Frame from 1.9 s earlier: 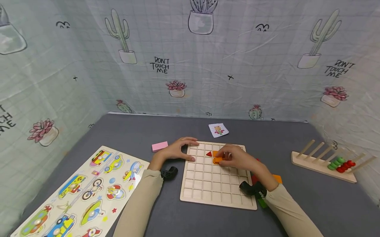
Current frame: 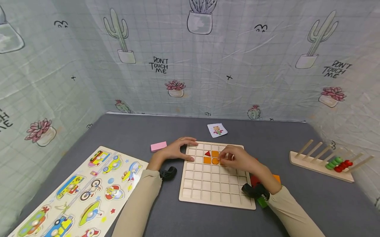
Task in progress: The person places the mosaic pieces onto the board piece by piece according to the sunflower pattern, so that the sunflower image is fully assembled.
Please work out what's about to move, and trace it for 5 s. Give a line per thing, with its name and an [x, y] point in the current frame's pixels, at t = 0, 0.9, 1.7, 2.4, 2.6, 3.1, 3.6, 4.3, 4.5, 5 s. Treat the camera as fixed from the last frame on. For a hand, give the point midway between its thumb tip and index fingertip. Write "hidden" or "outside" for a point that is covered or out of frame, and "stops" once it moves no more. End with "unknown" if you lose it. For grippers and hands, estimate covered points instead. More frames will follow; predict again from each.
orange square tile: [276, 178] [276, 178] [276, 178] [270, 173] [271, 173] [272, 171] [267, 170] [244, 168] [237, 170] [222, 173]
right hand: [219, 161] [250, 164] [275, 175] [271, 173] [271, 174] [272, 172] [266, 171] [243, 170] [235, 173] [221, 175]

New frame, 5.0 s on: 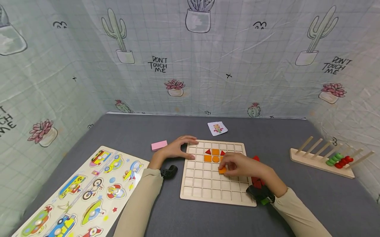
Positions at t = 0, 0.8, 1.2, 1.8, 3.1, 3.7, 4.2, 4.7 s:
orange square tile: [223, 170] [216, 167] stops
red triangle tile: hidden hidden hidden hidden [257, 164] [257, 163] [244, 166] [230, 168]
right hand: [221, 173] [213, 170] [215, 168] [235, 163] [254, 167] [254, 166] [242, 169] [228, 171]

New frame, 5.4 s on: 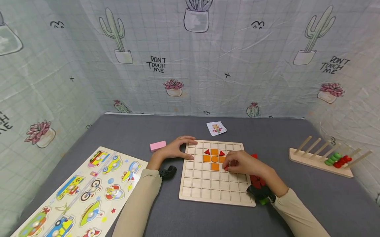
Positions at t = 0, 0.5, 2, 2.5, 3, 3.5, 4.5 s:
red triangle tile: hidden hidden [264, 176] [265, 176] [260, 171] [260, 169] [254, 171]
right hand: [224, 170] [221, 168] [262, 179] [264, 179] [258, 174] [258, 173] [251, 173]

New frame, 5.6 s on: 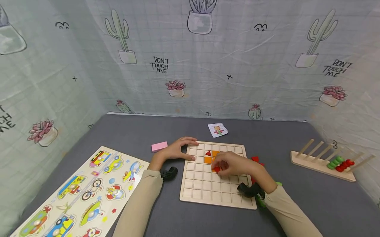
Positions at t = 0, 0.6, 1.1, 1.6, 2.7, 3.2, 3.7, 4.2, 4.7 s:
red triangle tile: [216, 169] [208, 167] stops
green square tile: [278, 186] [278, 186] [278, 186] [278, 186] [278, 186] [278, 187] [274, 181] [273, 180] [264, 178]
right hand: [214, 172] [206, 169] [206, 170] [214, 169] [256, 177] [273, 185] [271, 183] [271, 182] [261, 181]

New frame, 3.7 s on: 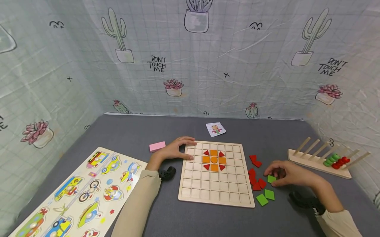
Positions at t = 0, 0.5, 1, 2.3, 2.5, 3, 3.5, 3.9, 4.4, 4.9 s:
green square tile: [272, 179] [271, 178] [262, 176] [223, 177] [220, 177] [216, 175] stops
right hand: [269, 181] [269, 180] [259, 179] [219, 182] [217, 181] [216, 179] [213, 179] [220, 171] [235, 161] [248, 159]

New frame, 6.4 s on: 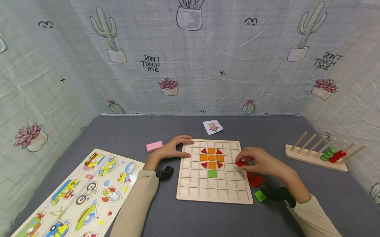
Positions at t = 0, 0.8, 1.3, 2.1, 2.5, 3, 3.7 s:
red quarter-circle tile: [240, 163] [223, 176] stops
right hand: [238, 167] [222, 180] [221, 179] [239, 165] [245, 161] [246, 159] [245, 162]

